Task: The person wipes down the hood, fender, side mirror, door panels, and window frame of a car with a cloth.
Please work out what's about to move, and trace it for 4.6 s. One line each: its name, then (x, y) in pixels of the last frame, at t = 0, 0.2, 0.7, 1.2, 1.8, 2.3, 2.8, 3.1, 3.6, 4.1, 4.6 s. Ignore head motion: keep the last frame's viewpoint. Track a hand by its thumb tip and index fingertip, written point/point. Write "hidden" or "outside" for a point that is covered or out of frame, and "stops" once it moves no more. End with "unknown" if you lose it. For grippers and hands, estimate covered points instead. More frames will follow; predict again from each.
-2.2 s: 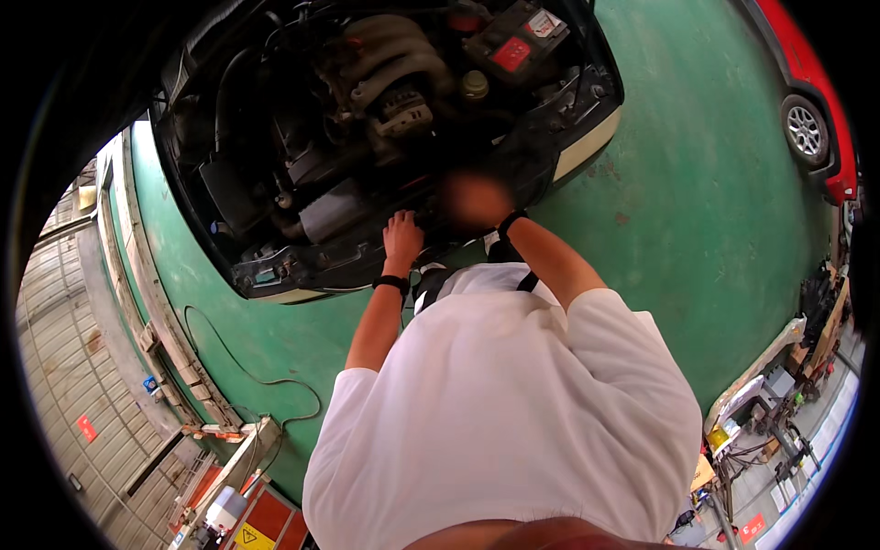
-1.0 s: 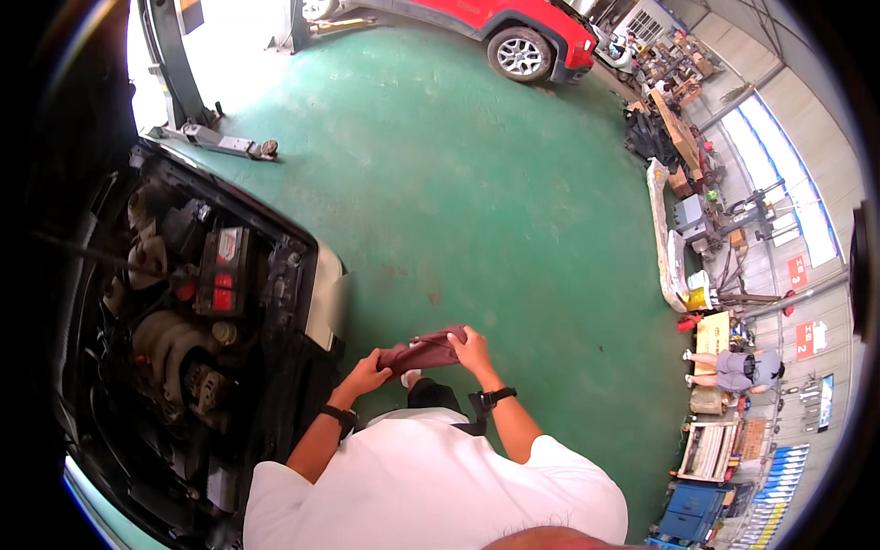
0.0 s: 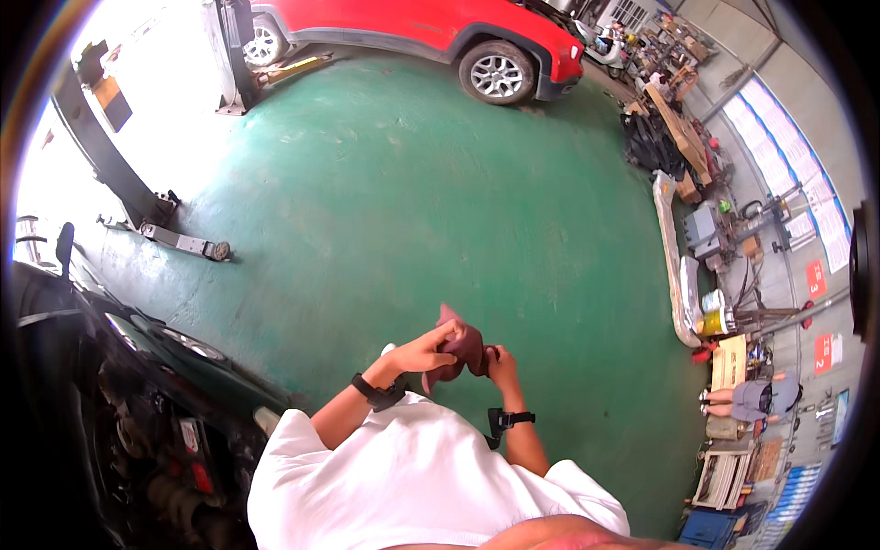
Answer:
maroon cloth: (461, 349) (460, 280) (479, 191) (470, 98) (490, 63) (488, 40) (524, 46) (530, 34) (534, 13) (543, 27) (573, 49)
left hand: (453, 360)/(461, 340) (458, 302)/(463, 285) (475, 179)/(482, 163) (468, 89)/(462, 97) (475, 62)/(477, 60) (489, 50)/(487, 39) (515, 52)/(516, 53) (531, 37)/(535, 36) (517, 6)/(518, 5) (511, 10)/(510, 10) (510, 10)/(510, 8)
right hand: (488, 349)/(490, 348) (472, 311)/(479, 298) (495, 202)/(494, 202) (478, 99)/(472, 95) (516, 66)/(519, 64) (494, 41)/(494, 40) (525, 40)/(526, 41) (532, 35)/(538, 33) (534, 16)/(535, 12) (545, 29)/(547, 25) (573, 52)/(579, 48)

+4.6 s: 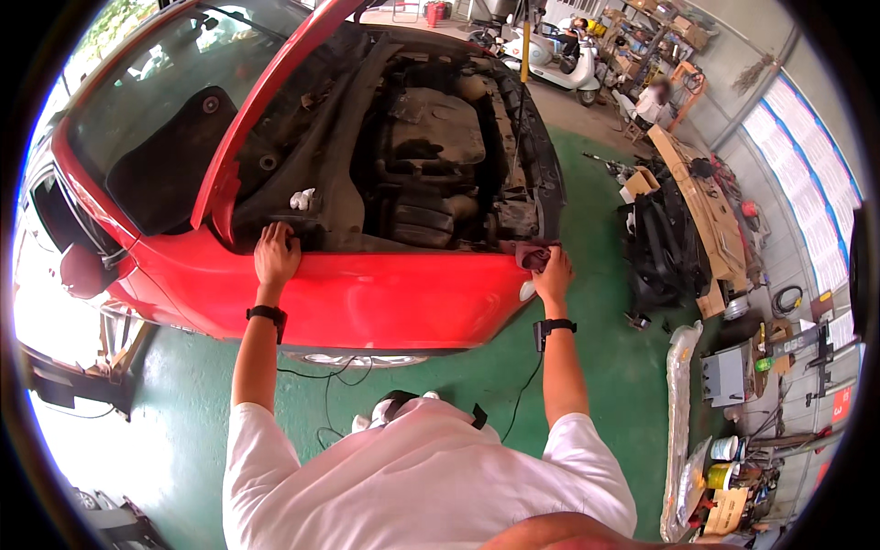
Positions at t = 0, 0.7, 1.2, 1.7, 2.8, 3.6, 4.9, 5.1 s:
maroon cloth: (533, 256) (487, 264) (528, 274) (513, 264) (527, 308) (529, 300) (521, 313) (516, 291)
left hand: (290, 238)/(288, 234) (282, 236)/(279, 238) (285, 241)/(283, 245) (282, 242)/(280, 246) (285, 242)/(282, 246) (281, 249)/(279, 252) (295, 253)/(291, 255) (305, 254)/(300, 256)
right hand: (533, 268)/(551, 248) (466, 294)/(478, 244) (521, 291)/(535, 250) (492, 292)/(512, 249) (518, 307)/(534, 298) (514, 305)/(530, 297) (512, 311)/(519, 308) (514, 283)/(523, 272)

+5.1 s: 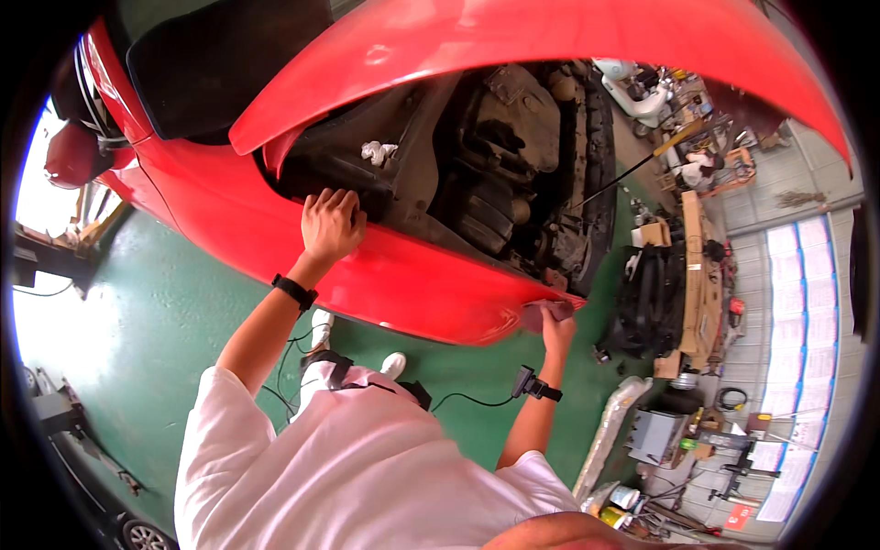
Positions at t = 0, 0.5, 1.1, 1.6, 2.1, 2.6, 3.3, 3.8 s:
maroon cloth: (542, 315) (811, 189) (599, 7) (302, 121) (385, 108) (261, 149) (326, 142) (260, 172)
left hand: (356, 210)/(350, 211) (374, 218)/(372, 215) (359, 236)/(360, 223) (325, 195)/(318, 75) (366, 126)/(367, 61) (260, 177)/(266, 115) (321, 147)/(330, 88) (259, 175)/(260, 132)
right hand: (544, 308)/(554, 300) (777, 189)/(810, 172) (537, 43)/(579, 24) (305, 176)/(290, 136) (627, 82)/(673, 43) (674, 85)/(688, 54) (749, 116)/(771, 71) (739, 112)/(763, 68)

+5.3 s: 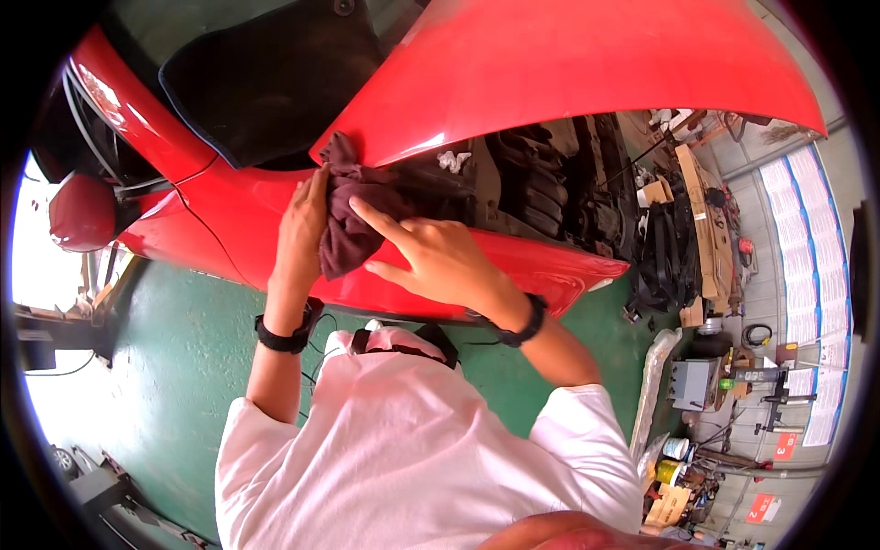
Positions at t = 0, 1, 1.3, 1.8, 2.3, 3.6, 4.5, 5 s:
maroon cloth: (352, 209) (452, 171) (362, 211) (425, 243) (530, 280) (578, 262) (591, 256) (617, 268)
left hand: (338, 209)/(326, 163) (434, 208)/(424, 129) (362, 242)/(342, 177) (415, 270)/(407, 219) (514, 300)/(520, 265) (487, 235)/(484, 233) stops
right hand: (385, 264)/(366, 203) (449, 213)/(462, 158) (385, 250)/(377, 206) (441, 274)/(437, 242) (534, 299)/(536, 278) (600, 254)/(601, 245) (578, 266)/(590, 256) (614, 269)/(623, 266)

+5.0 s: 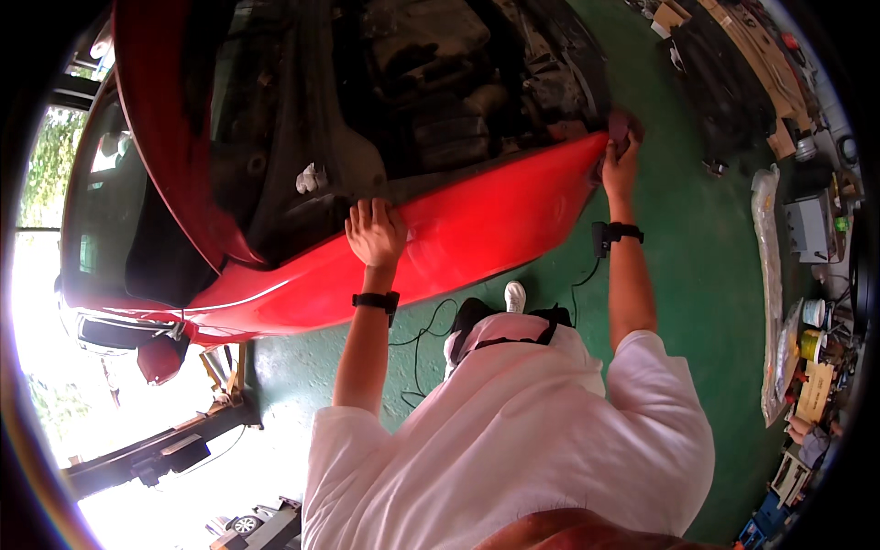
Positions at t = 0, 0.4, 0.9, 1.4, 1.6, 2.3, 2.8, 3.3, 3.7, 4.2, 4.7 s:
maroon cloth: (617, 137) (578, 192) (385, 227) (266, 286) (221, 316) (121, 291) (145, 303) (184, 315) (184, 316) (174, 313) (156, 285)
blue car floor mat with black backing: (165, 247) (165, 247) (165, 247) (165, 247) (165, 247) (165, 247) (149, 236) (125, 191) (114, 178) (118, 118) (141, 90)
left hand: (386, 207)/(386, 207) (400, 200)/(393, 194) (384, 277)/(377, 232) (290, 328)/(263, 297) (252, 332)/(218, 317) (126, 293)/(106, 290) (152, 303)/(134, 298) (189, 319)/(172, 305) (190, 320)/(171, 305) (182, 315)/(161, 303) (152, 279)/(140, 268)
right hand: (611, 141)/(627, 131) (559, 201)/(581, 186) (388, 254)/(393, 223) (286, 308)/(264, 294) (243, 334)/(216, 325) (184, 292)/(170, 291) (169, 270)/(165, 267) (117, 220)/(125, 210) (66, 231)/(78, 208) unknown

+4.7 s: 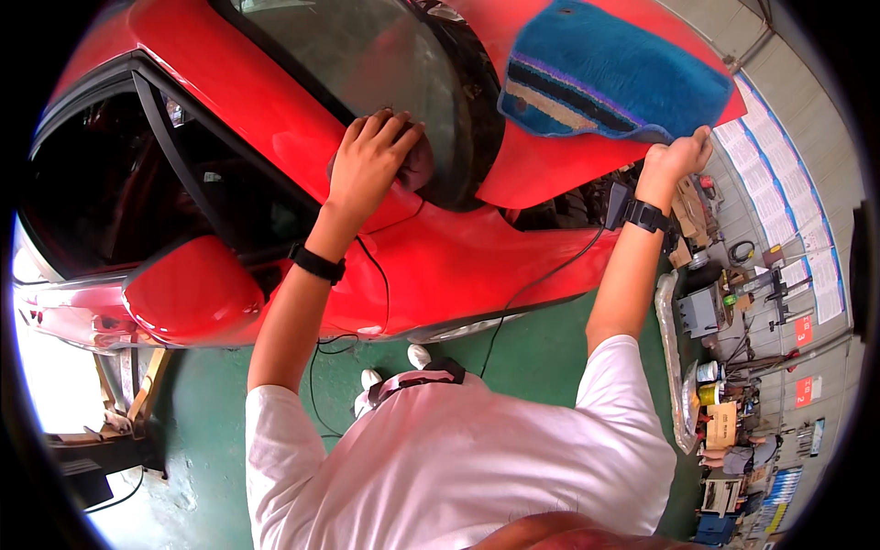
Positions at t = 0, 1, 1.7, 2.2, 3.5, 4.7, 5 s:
maroon cloth: (410, 161) (446, 179) (233, 88) hidden (383, 165) (363, 241) (300, 234)
blue car floor mat with black backing: (612, 78) (594, 131) (580, 126) (590, 126) (580, 127) (572, 132) (572, 132)
left hand: (393, 150)/(419, 123) (421, 178)/(441, 157) (318, 56)/(308, 43) (402, 137)/(398, 126) (405, 173)/(410, 139) (351, 312)/(349, 314) (222, 320)/(186, 314)
right hand: (711, 130)/(704, 125) (661, 162)/(656, 157) (643, 156)/(639, 153) (642, 156)/(634, 151) (638, 162)/(643, 160) (383, 259)/(355, 244) (333, 248)/(297, 245)

